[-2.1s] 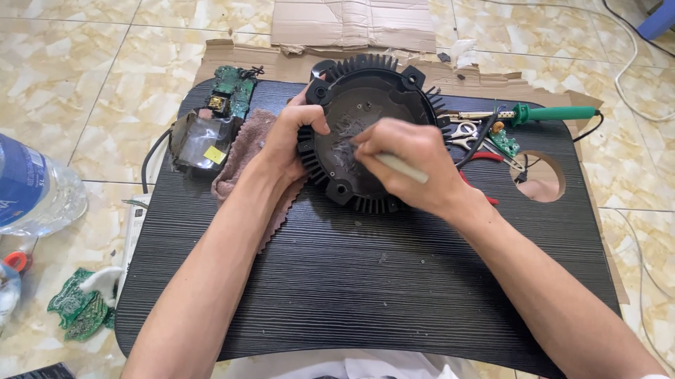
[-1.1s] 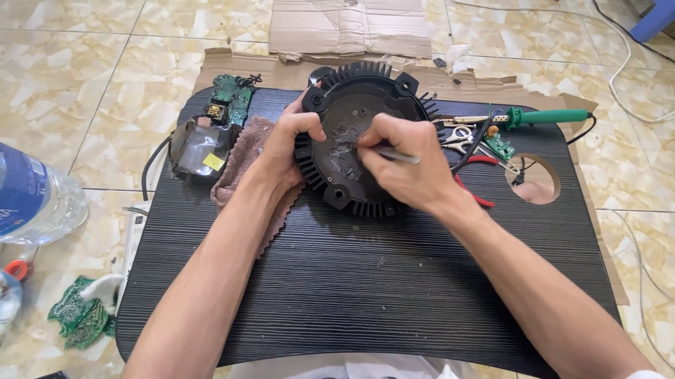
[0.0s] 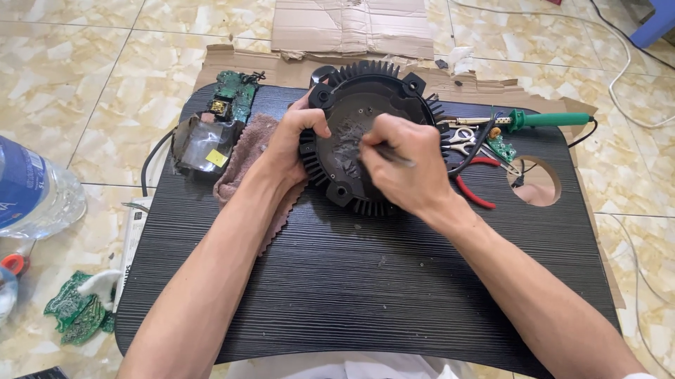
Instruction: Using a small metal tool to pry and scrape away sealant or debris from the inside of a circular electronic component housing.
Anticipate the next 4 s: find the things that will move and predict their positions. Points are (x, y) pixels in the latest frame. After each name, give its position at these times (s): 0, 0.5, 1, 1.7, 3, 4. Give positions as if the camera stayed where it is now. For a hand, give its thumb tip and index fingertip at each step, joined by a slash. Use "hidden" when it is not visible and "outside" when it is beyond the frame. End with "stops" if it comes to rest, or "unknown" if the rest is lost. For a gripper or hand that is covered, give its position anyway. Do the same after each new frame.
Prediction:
metal tweezers: (387, 154) (378, 149) (397, 140) (389, 146) (379, 149) (378, 152)
right hand: (365, 144)/(365, 146) (353, 148)/(354, 146) (372, 137)/(369, 137) (368, 143)/(368, 146) (352, 148)/(356, 147) (354, 150)/(359, 154)

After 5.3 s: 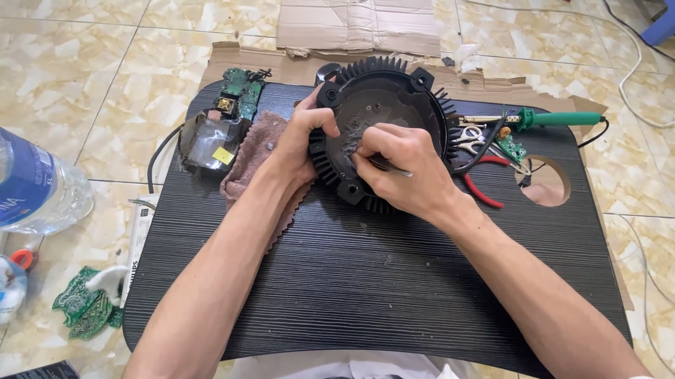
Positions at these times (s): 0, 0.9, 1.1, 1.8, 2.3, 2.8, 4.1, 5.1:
metal tweezers: (382, 164) (389, 145) (380, 156) (393, 143) (378, 146) (378, 143) (375, 155) (378, 147)
right hand: (359, 156)/(369, 164) (361, 153)/(362, 151) (361, 154)/(361, 157) (394, 151)/(396, 144) (381, 147)/(384, 148) (374, 146)/(382, 143) (377, 151)/(379, 153) (368, 157)/(379, 161)

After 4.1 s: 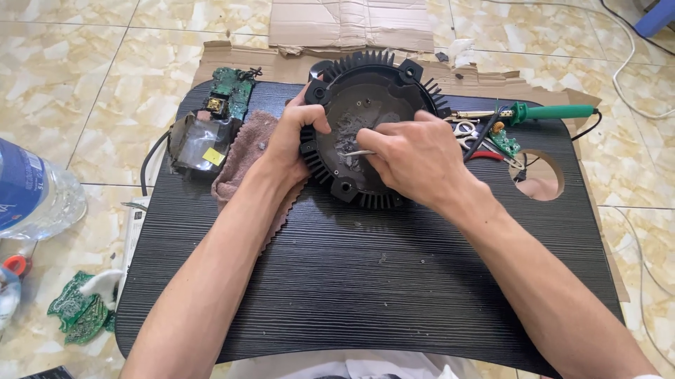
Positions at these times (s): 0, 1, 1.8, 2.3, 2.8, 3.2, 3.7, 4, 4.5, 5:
left hand: (323, 128)/(334, 75) (324, 128)/(335, 76) (334, 123)/(339, 77) (323, 78)/(345, 90) (323, 78)/(345, 88) (324, 78)/(345, 88) (322, 77)/(343, 89) (323, 77)/(345, 91) (321, 77)/(341, 87) (321, 78)/(338, 77)
right hand: (372, 149)/(374, 151) (363, 155)/(374, 159) (367, 157)/(378, 163) (365, 156)/(372, 154) (363, 157)/(371, 157) (362, 159)/(373, 159) (366, 156)/(375, 157) (370, 155)/(377, 160) (373, 160)/(380, 164) (379, 155)/(382, 161)

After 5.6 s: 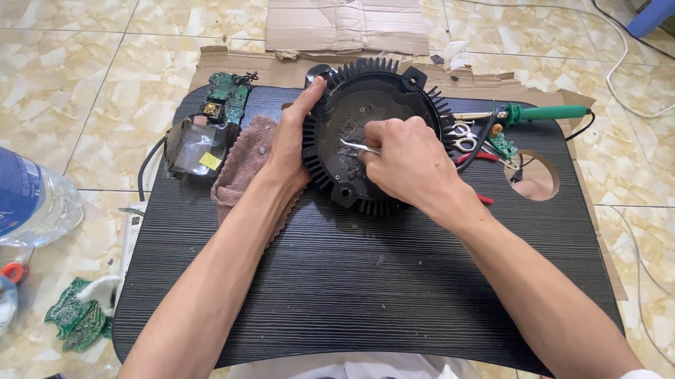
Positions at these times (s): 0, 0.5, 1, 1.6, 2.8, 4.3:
metal tweezers: (370, 148) (367, 150) (368, 156) (376, 154) (378, 132) (405, 126)
left hand: (318, 79)/(334, 81) (313, 79)/(330, 79) (317, 80)/(324, 80) (339, 115)/(338, 76) (326, 127)/(328, 77) (338, 102)/(340, 85)
right hand: (373, 153)/(374, 161) (363, 152)/(366, 156) (365, 159)/(374, 161) (370, 163)/(380, 167) (370, 141)/(379, 132) (379, 99)/(353, 110)

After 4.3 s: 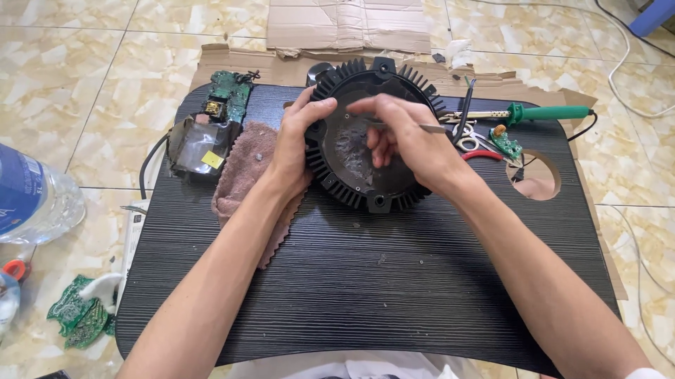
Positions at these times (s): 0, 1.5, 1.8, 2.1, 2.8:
metal tweezers: (406, 126) (389, 116) (386, 112) (378, 117) (377, 115)
left hand: (338, 102)/(341, 85) (326, 125)/(329, 86) (323, 128)/(329, 74) (319, 128)/(326, 76) (318, 125)/(327, 78)
right hand: (380, 99)/(354, 110) (354, 123)/(350, 116) (354, 121)/(353, 109) (353, 126)/(360, 117) (348, 121)/(349, 113)

